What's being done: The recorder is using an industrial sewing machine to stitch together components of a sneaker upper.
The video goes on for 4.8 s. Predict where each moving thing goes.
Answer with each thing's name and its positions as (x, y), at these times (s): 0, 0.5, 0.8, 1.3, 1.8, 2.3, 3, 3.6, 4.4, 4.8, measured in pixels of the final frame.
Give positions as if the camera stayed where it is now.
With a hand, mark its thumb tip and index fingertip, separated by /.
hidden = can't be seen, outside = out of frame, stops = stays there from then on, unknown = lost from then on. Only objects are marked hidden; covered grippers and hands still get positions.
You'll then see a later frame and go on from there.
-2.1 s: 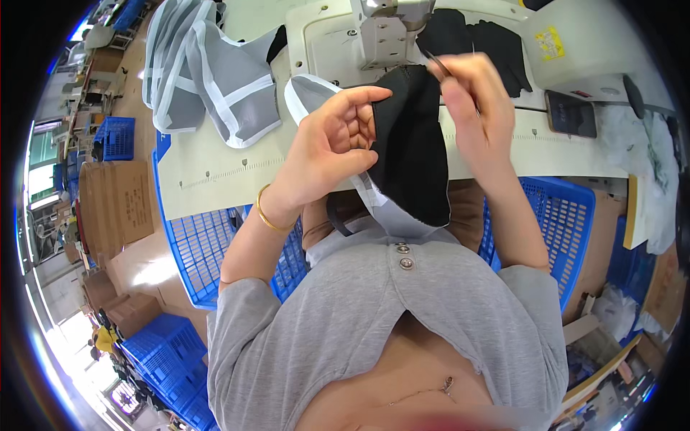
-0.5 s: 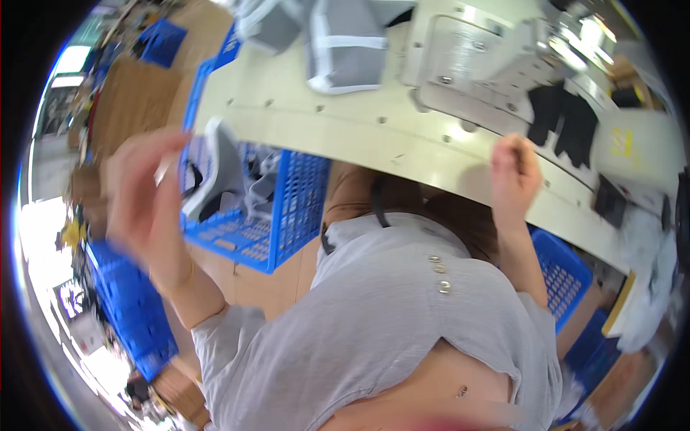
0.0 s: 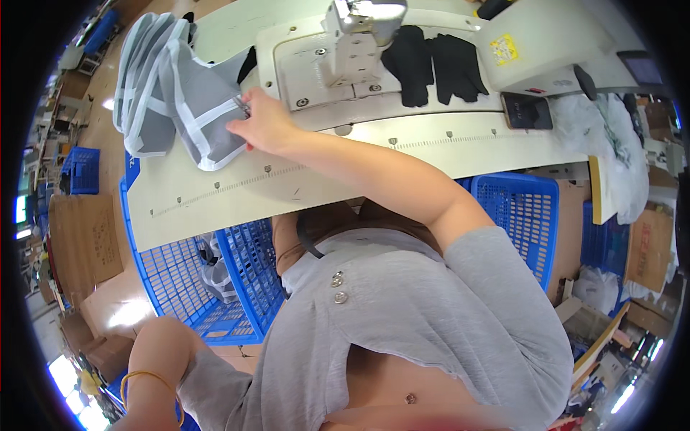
grey shoe upper with black lining and white tape: (209, 108) (270, 180) (288, 203) (326, 193) (348, 209) (364, 186) (379, 216) (377, 219) (369, 207) (316, 153)
metal thread snips: (244, 107) (321, 152) (335, 248) (354, 128) (365, 155) (455, 48) (384, 134) (379, 134) (393, 142) (391, 100)
black fabric piece: (457, 68) (457, 68) (457, 68) (457, 68) (457, 68) (446, 70) (339, 181) (336, 181) (326, 169) (301, 87)
right hand: (231, 126)/(244, 112) (318, 165)/(305, 145) (342, 233)/(333, 221) (319, 150)/(319, 140) (334, 159)/(343, 153) (443, 53)/(455, 47) (355, 150)/(362, 158) (358, 154)/(365, 159) (360, 156)/(365, 153) (354, 97)/(352, 109)

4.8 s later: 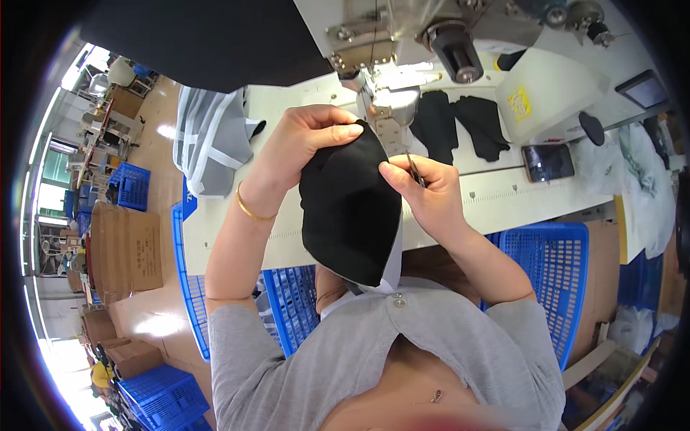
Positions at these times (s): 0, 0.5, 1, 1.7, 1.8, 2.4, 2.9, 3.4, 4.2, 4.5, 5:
grey shoe upper with black lining and white tape: (354, 218) (361, 193) (351, 192) (373, 205) (375, 206) (376, 198) (380, 185) (381, 173) (352, 159) (316, 177) (323, 220)
metal thread snips: (415, 172) (422, 127) (417, 130) (417, 136) (419, 147) (418, 143) (425, 125) (420, 112) (415, 124) (398, 182) (452, 204)
black fabric piece: (343, 164) (347, 124) (342, 125) (334, 109) (332, 109) (329, 104) (317, 98) (328, 84) (329, 97) (319, 117) (343, 185)
left hand: (357, 131)/(360, 128) (359, 87)/(363, 85) (355, 92)/(359, 83) (358, 163)/(374, 142) (358, 163)/(373, 142) (359, 155)/(373, 131) (365, 139)/(374, 113) (363, 128)/(370, 103) (322, 119)/(329, 109) (298, 150)/(307, 127) (312, 199)/(326, 192)
right hand: (385, 171)/(385, 179) (390, 128)/(389, 142) (387, 131)/(387, 146) (388, 147)/(378, 145) (390, 157)/(380, 152) (389, 153)/(376, 147) (393, 135)/(382, 125) (392, 126)/(383, 119) (391, 124)/(402, 134) (378, 176)/(381, 167) (428, 215)/(413, 198)

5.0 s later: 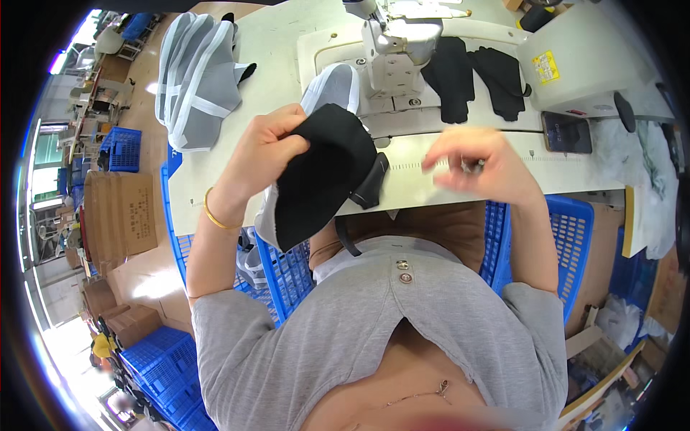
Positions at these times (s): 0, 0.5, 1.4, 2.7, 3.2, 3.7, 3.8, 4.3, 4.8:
grey shoe upper with black lining and white tape: (318, 172) (350, 169) (320, 167) (335, 204) (342, 199) (341, 199) (341, 198) (301, 138) (319, 76)
metal thread snips: (470, 165) (426, 125) (467, 59) (392, 132) (429, 130) (437, 132) (438, 131) (424, 109) (446, 80)
black fabric piece: (343, 131) (384, 153) (341, 136) hidden hidden hidden hidden hidden hidden
black fabric piece: (451, 75) (451, 75) (450, 85) (367, 188) (365, 183) (368, 183) (368, 182) (351, 135) (378, 68)
left hand: (306, 147)/(322, 140) (320, 158)/(340, 148) (303, 123)/(301, 124) (344, 153)/(346, 149) (335, 158)/(335, 150) (335, 159)/(335, 150) (337, 159)/(337, 150) (331, 86)/(333, 78) (330, 16)/outside
right hand: (441, 174)/(426, 153) (389, 138)/(401, 140) (467, 70)/(474, 61) (369, 147)/(373, 146) (395, 143)/(397, 143) (399, 140)/(409, 145) (400, 139)/(410, 145) (398, 120)/(393, 115) (405, 78)/(398, 77)

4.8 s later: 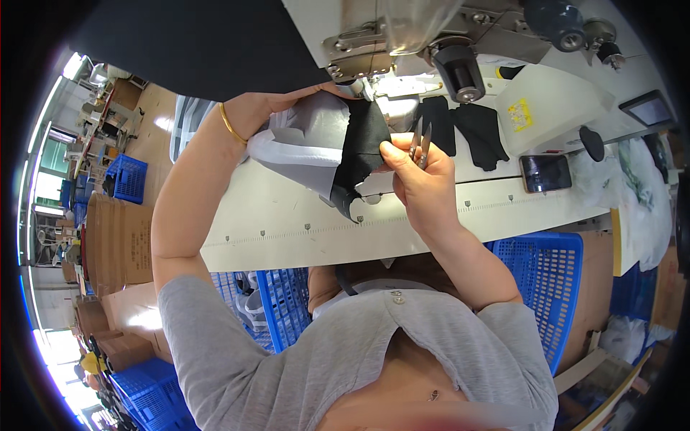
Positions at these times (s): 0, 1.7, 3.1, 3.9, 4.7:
grey shoe upper with black lining and white tape: (318, 145) (309, 111) (308, 97) (323, 108) (328, 202)
metal thread snips: (420, 145) (412, 138) (402, 140) (395, 173) (367, 159)
black fabric piece: (364, 140) (361, 120) (343, 95) (342, 107) (346, 163)
left hand: (326, 93)/(355, 70) (347, 164)/(347, 138) (341, 132)/(356, 113) (302, 78)/(309, 69) (315, 221)/(316, 213)
right hand: (387, 147)/(381, 144) (381, 142)/(372, 142) (370, 146)/(359, 119) (369, 165)/(352, 143) (354, 172)/(342, 154)

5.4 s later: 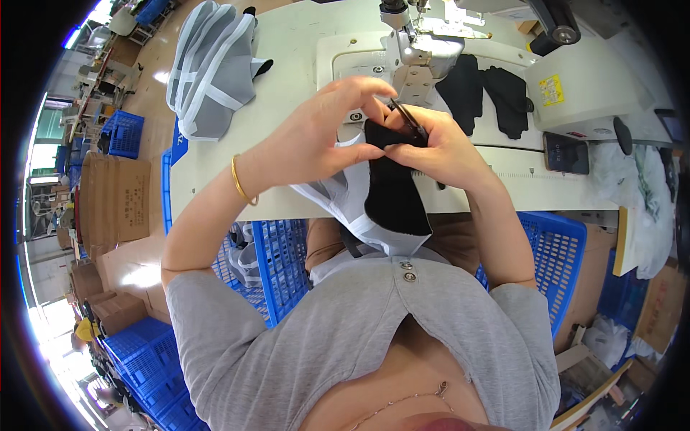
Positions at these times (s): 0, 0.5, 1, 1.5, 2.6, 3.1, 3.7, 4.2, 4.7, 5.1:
grey shoe upper with black lining and white tape: (372, 194) (367, 191) (370, 193) (371, 200) (380, 200) (383, 193) (372, 175) (364, 131) stops
metal thread snips: (411, 121) (483, 98) (414, 139) (406, 183) (410, 181) (422, 175) (440, 162) (469, 89) (470, 89) (464, 89)
black fabric piece: (386, 142) (360, 121) (377, 127) (331, 158) (374, 149) (377, 135) (393, 116) hidden hidden hidden
left hand: (367, 156)/(391, 88) (353, 148)/(341, 147) (357, 148)/(357, 140) (352, 118)/(358, 147) (363, 166)/(361, 162) (363, 148)/(362, 144) (372, 103)/(371, 101) (393, 38)/(392, 29) (389, 36)/(376, 31) (373, 35)/(374, 24)
right hand: (390, 150)/(391, 137) (429, 104)/(424, 98) (378, 158)/(391, 155) (400, 181)/(380, 169) (396, 185)/(395, 165) (398, 177)/(400, 157) (408, 157)/(412, 147) (433, 87)/(428, 95) stops

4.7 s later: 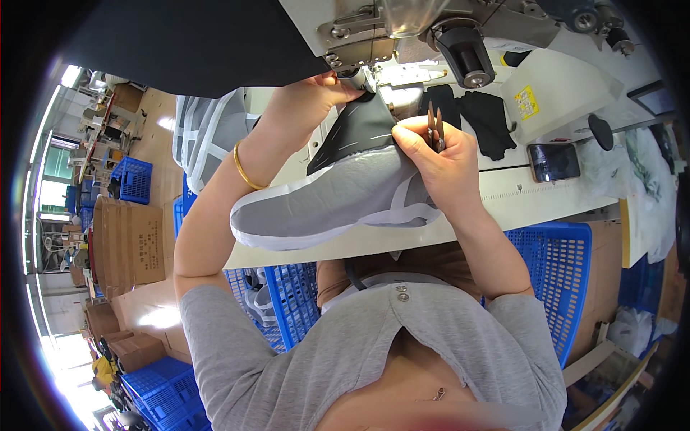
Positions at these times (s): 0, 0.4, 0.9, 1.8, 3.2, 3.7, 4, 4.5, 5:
grey shoe upper with black lining and white tape: (347, 183) (347, 180) (347, 180) (327, 159) (331, 145) (335, 141) (271, 165) (338, 230) (340, 234)
metal thread snips: (436, 128) (430, 130) (427, 135) (433, 125) (432, 115) (416, 143) (391, 177) (400, 198) (409, 175)
left hand: (358, 89)/(346, 87) (343, 92)/(344, 79) (383, 166)/(388, 131) (382, 157)/(380, 132) (377, 151)/(372, 122) (314, 139)/(320, 127) (268, 197)/(265, 173) (334, 200)/(314, 159) (372, 209)/(377, 206)
right hand: (400, 133)/(398, 138) (396, 133)/(395, 139) (393, 136)/(388, 138) (400, 129)/(394, 131) (396, 120)/(393, 122) (389, 142)/(391, 148) (366, 185)/(347, 173) (386, 203)/(380, 199) (386, 179)/(389, 193)

